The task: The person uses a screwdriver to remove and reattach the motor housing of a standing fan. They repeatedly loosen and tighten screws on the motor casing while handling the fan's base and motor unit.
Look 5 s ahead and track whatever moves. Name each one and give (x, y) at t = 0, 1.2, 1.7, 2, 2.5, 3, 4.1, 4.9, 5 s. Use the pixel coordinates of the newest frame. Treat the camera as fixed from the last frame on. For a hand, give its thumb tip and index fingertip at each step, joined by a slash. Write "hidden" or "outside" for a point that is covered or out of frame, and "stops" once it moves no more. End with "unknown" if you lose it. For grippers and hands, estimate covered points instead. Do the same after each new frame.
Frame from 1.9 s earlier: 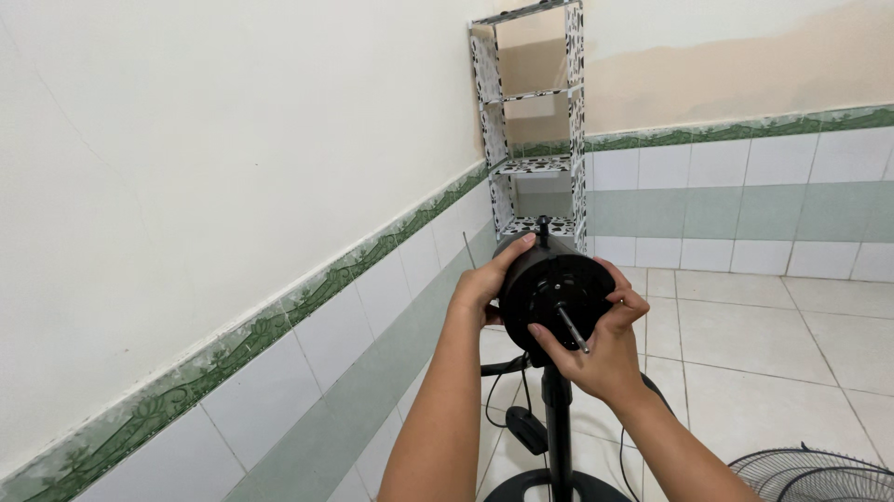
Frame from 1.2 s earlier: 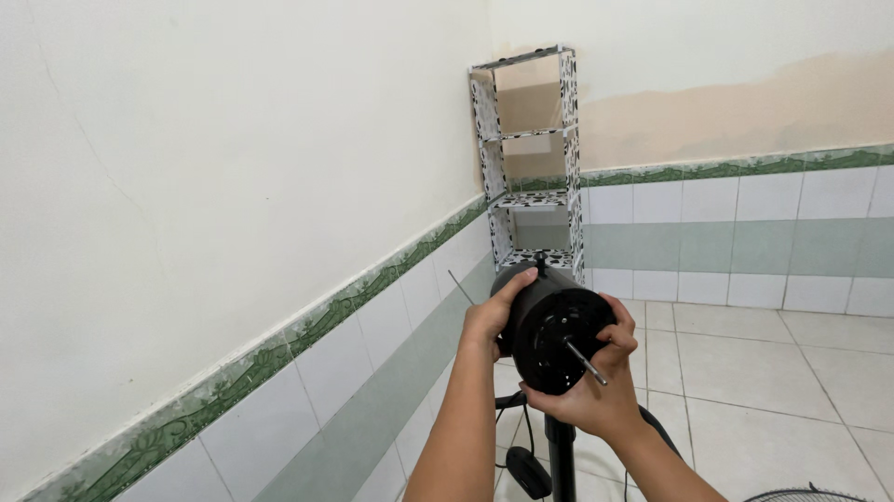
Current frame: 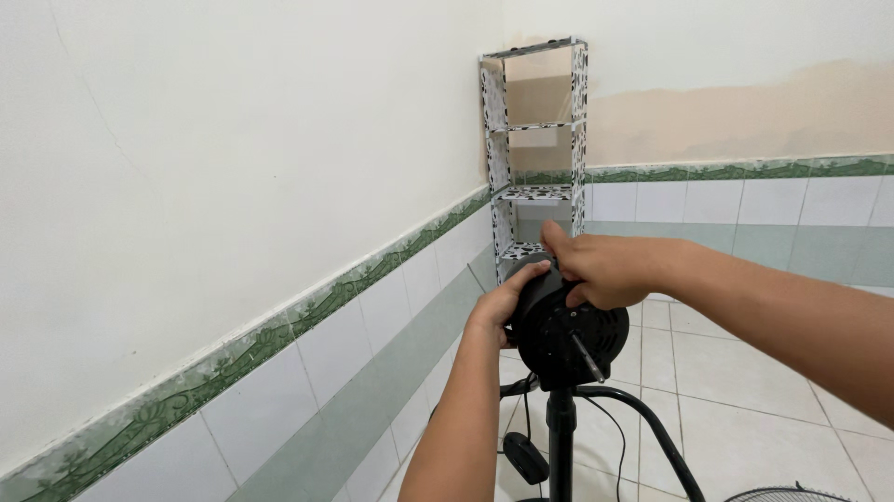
black standing fan motor housing: (564, 318) (499, 330) (499, 330) (499, 330) (499, 330) (557, 322) (550, 373) (566, 391) (567, 390)
orange-handled screwdriver: (479, 280) hidden outside outside stops
left hand: (546, 264)/(541, 293) outside outside outside outside (539, 239)/(527, 262) (593, 314)/(501, 319) (606, 325)/(513, 324) (609, 325)/(513, 323)
right hand: (575, 301)/(555, 250) outside outside outside (767, 476)/(775, 498) (587, 274)/(579, 254) (577, 354)/(577, 321) (585, 392)/(592, 364) (586, 397)/(594, 370)

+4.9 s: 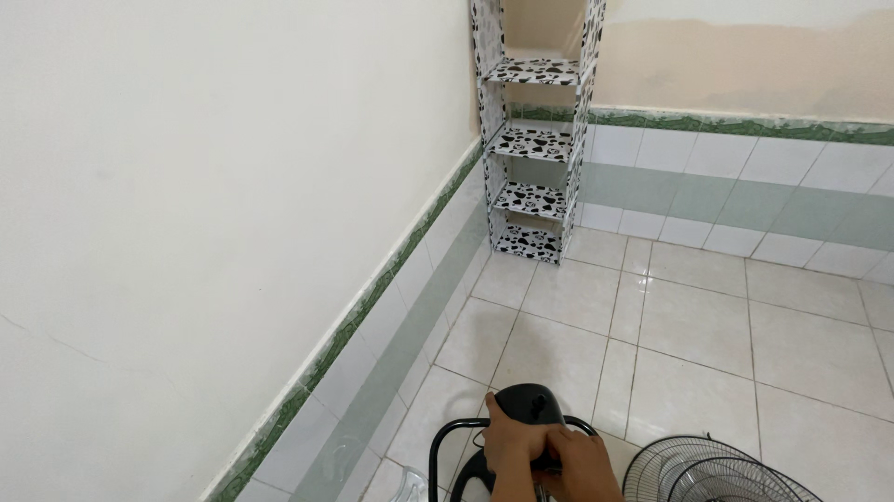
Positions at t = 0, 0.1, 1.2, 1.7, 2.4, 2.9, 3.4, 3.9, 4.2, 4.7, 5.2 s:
left hand: (564, 426)/(482, 394) (567, 428)/(482, 394) (557, 424)/(471, 399) (558, 425)/(471, 405) (554, 423)/(468, 401) (559, 422)/(472, 399) (552, 405)/(474, 391) (525, 470)/(514, 449) (522, 477)/(519, 455) (526, 477)/(523, 456) (519, 470)/(523, 459)
right hand: (537, 479)/(547, 449) (538, 479)/(550, 451) (522, 470)/(578, 446) (528, 479)/(579, 452) (560, 466)/(576, 451) (553, 448)/(574, 456) (547, 454)/(553, 442) (538, 461)/(534, 447) (539, 464)/(534, 448) (533, 476)/(526, 456) (540, 470)/(529, 452)

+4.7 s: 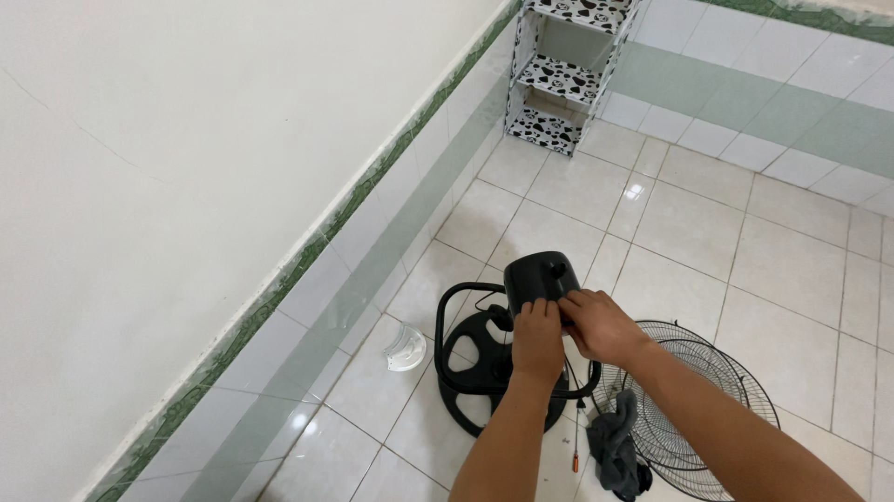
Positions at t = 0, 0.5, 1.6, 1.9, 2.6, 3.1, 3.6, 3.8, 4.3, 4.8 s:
black standing fan motor housing: (542, 286) (546, 276) (562, 273) (565, 276) (565, 277) (571, 285) (576, 294) stops
left hand: (555, 331)/(555, 312) (553, 323)/(559, 313) (598, 289)/(509, 272) (601, 290)/(513, 276) (599, 292)/(518, 277) (607, 295)/(525, 278) (607, 298)/(526, 279) (610, 297)/(516, 263) (606, 301)/(527, 269) (605, 281)/(528, 268)
right hand: (566, 328)/(560, 312) (573, 324)/(564, 308) (561, 332)/(555, 311) (558, 341)/(549, 318) (562, 342)/(547, 316) (566, 345)/(579, 313) (567, 335)/(630, 321) (576, 328)/(630, 324) (584, 328)/(638, 318) (566, 341)/(640, 318)

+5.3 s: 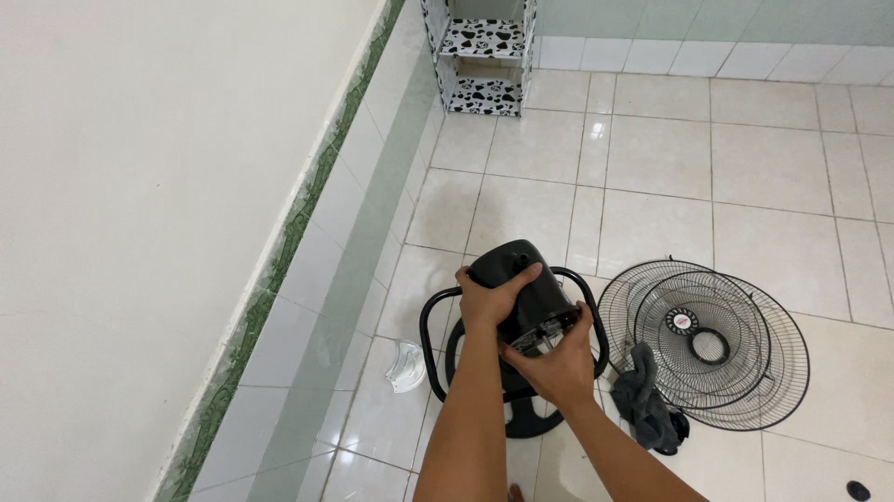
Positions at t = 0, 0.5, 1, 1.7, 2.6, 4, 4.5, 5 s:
black standing fan motor housing: (522, 293) (534, 295) (530, 291) (505, 275) (497, 275) (496, 269) (488, 276) (485, 276)
left hand: (538, 270)/(465, 270) (551, 272)/(486, 271) (501, 317)/(496, 322) (534, 312)/(466, 317) (533, 299)/(456, 325) (542, 308)/(452, 318) (527, 305)/(439, 327) (522, 309)/(442, 319)
right hand: (500, 349)/(583, 303) (518, 351)/(599, 305) (582, 315)/(589, 325) (536, 268)/(554, 277) (493, 273)/(524, 285) (497, 277)/(534, 257) (494, 280)/(535, 272) (487, 284)/(527, 277)

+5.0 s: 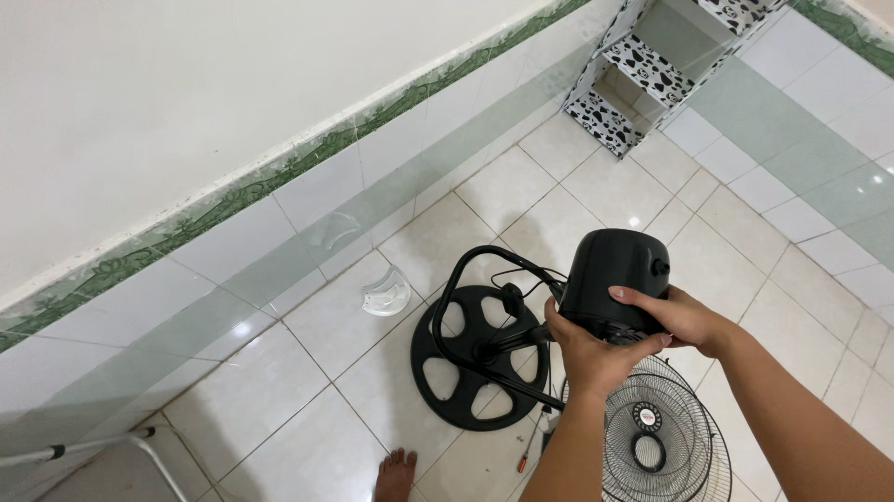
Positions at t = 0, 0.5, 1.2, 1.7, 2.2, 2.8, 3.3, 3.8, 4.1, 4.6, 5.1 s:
black standing fan motor housing: (616, 283) (617, 283) (616, 277) (615, 262) (610, 255) (621, 279) stops
left hand: (666, 338)/(548, 302) (659, 338)/(555, 300) (594, 301)/(542, 301) (642, 238)/(545, 228) (656, 249)/(561, 214) (645, 270)/(641, 198) (654, 251)/(641, 223) (649, 250)/(638, 225) (652, 250)/(642, 228) (650, 245)/(642, 230) (643, 242)/(637, 227)
right hand: (619, 293)/(637, 302) (620, 285)/(639, 307) (626, 276)/(653, 296) (633, 309)/(675, 300) (572, 297)/(668, 295) (577, 309)/(677, 329) (602, 334)/(625, 335) (611, 317)/(611, 332) (609, 326)/(656, 330) (596, 310)/(668, 320) (600, 302)/(656, 323)

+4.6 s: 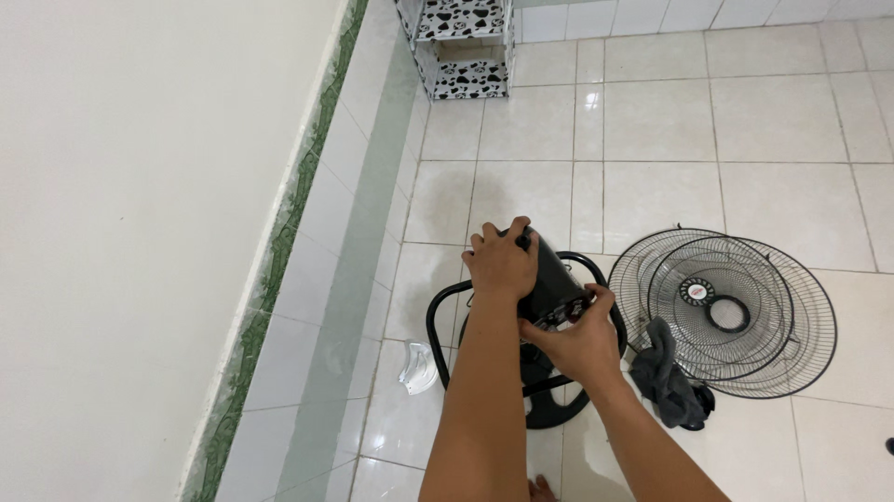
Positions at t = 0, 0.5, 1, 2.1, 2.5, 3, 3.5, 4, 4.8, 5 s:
black standing fan motor housing: (541, 278) (537, 278) (535, 277) (459, 244) (459, 244) (459, 244) (459, 244) (486, 264) (498, 253) (498, 255)
orange-handled screwdriver: (607, 405) (607, 405) (607, 405) (607, 405) (607, 405) (613, 404) (576, 404) (514, 390) (511, 374) (514, 373)
left hand: (533, 236)/(523, 223) (527, 235)/(520, 222) (526, 234)/(516, 220) (621, 404)/(615, 411) (586, 391)/(584, 389) (607, 414)/(609, 429) (584, 410)/(587, 410) (540, 396)/(529, 376) (542, 391)/(526, 370) (544, 393)/(527, 369)
right hand: (517, 328)/(592, 291) (515, 319)/(586, 298) (514, 321)/(586, 292) (638, 435)/(653, 438) (594, 407)/(602, 397) (611, 427)/(619, 439) (637, 422)/(642, 417) (462, 275)/(465, 190) (469, 262)/(510, 194) (468, 263)/(510, 194)

